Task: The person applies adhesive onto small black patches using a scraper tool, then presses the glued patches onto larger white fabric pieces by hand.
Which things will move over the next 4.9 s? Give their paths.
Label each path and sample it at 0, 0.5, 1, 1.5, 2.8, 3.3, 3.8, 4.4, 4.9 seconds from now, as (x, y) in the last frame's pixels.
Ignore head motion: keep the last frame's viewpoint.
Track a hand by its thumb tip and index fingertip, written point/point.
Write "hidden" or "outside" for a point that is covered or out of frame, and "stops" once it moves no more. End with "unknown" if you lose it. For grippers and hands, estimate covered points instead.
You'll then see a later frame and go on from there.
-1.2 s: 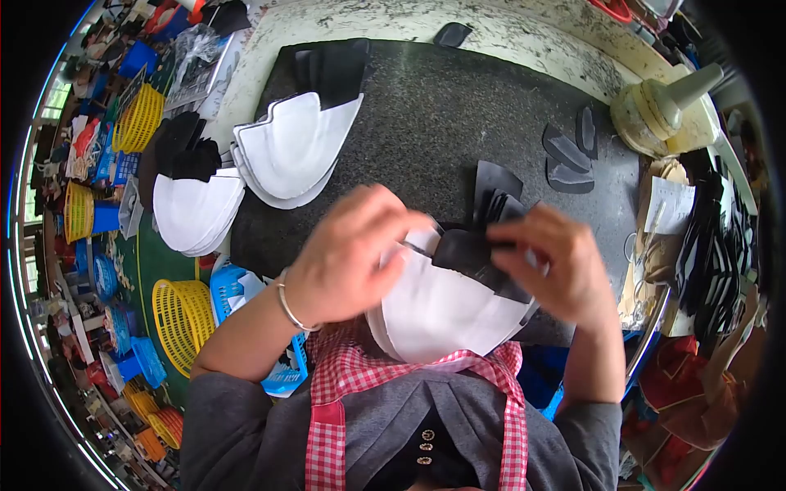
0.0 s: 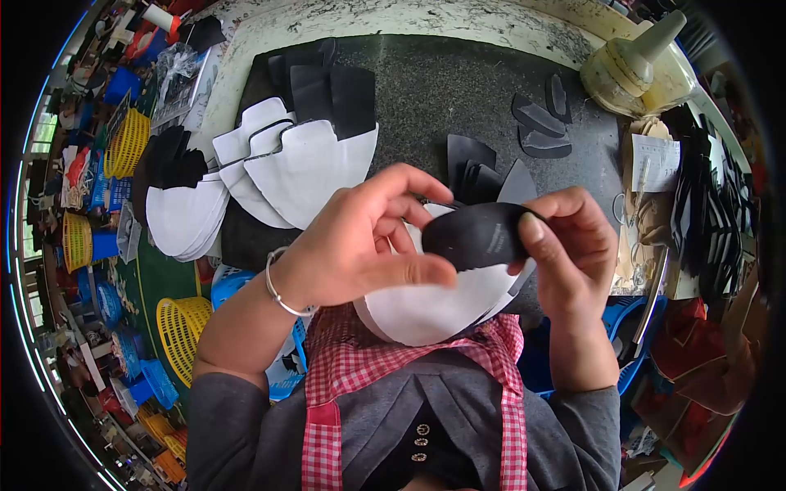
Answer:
black patch: (479, 236) (445, 229) (436, 215) (452, 223) hidden hidden hidden hidden hidden
black patch: hidden hidden hidden hidden (429, 99) (405, 132) (489, 183) (441, 249) (443, 230)
black patch: hidden hidden hidden hidden (445, 107) (462, 87) (470, 85) stops
white fabric piece with black flap: (312, 172) (312, 172) (312, 172) (306, 173) (426, 296) stops
left hand: (451, 280)/(439, 204) (423, 232)/(395, 230) (410, 233)/(437, 221) (314, 235)/(331, 181) (424, 134)/(416, 110) (387, 161)/(390, 147) (439, 274)/(440, 177) (413, 252)/(392, 254) (404, 242)/(431, 226)
right hand: (525, 228)/(525, 212) (478, 242)/(503, 231) (480, 243)/(465, 227) (346, 64)/(325, 55) (458, 96)/(445, 87) (478, 74)/(479, 43) (536, 176)/(525, 164) (470, 254)/(495, 232) (470, 256)/(454, 232)

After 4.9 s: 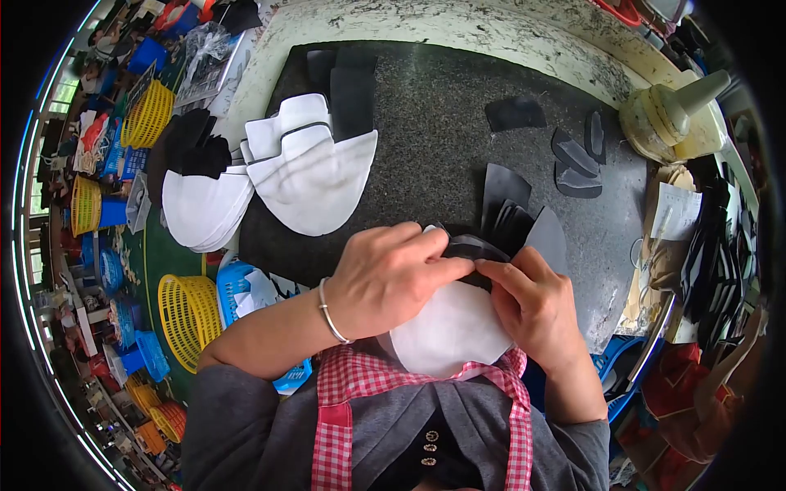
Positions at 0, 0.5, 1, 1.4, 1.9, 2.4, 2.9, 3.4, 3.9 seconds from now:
black patch: (515, 114) (512, 115) (599, 135) (493, 271) (482, 264) (481, 265) (482, 268) hidden hidden
small dark gray patch: (574, 155) (574, 155) (574, 155) (574, 155) (574, 155) (574, 155) (573, 149) (581, 144) (496, 149)
white fabric piece with black flap: (314, 182) (323, 179) (451, 307) (445, 327) (445, 327) (445, 327) (445, 327) hidden hidden
white fabric piece with black flap: (292, 118) (292, 118) (292, 118) (292, 118) (292, 118) (292, 118) (317, 149) (455, 316) (450, 330)
left hand: (434, 269)/(464, 258) (304, 218)/(334, 179) (442, 387)/(479, 351) (462, 269)/(438, 264) (455, 259)/(433, 258) (416, 240)/(439, 221) (313, 170)/(324, 140) (434, 396)/(475, 372) (464, 165)/(493, 143)
right hand: (495, 289)/(485, 266) (532, 103)/(533, 85) (624, 152)/(617, 142) (517, 287)/(531, 251) (498, 289)/(510, 272) (517, 289)/(512, 268) (591, 166)/(590, 154) (602, 141)/(602, 127) (519, 139)/(509, 140)

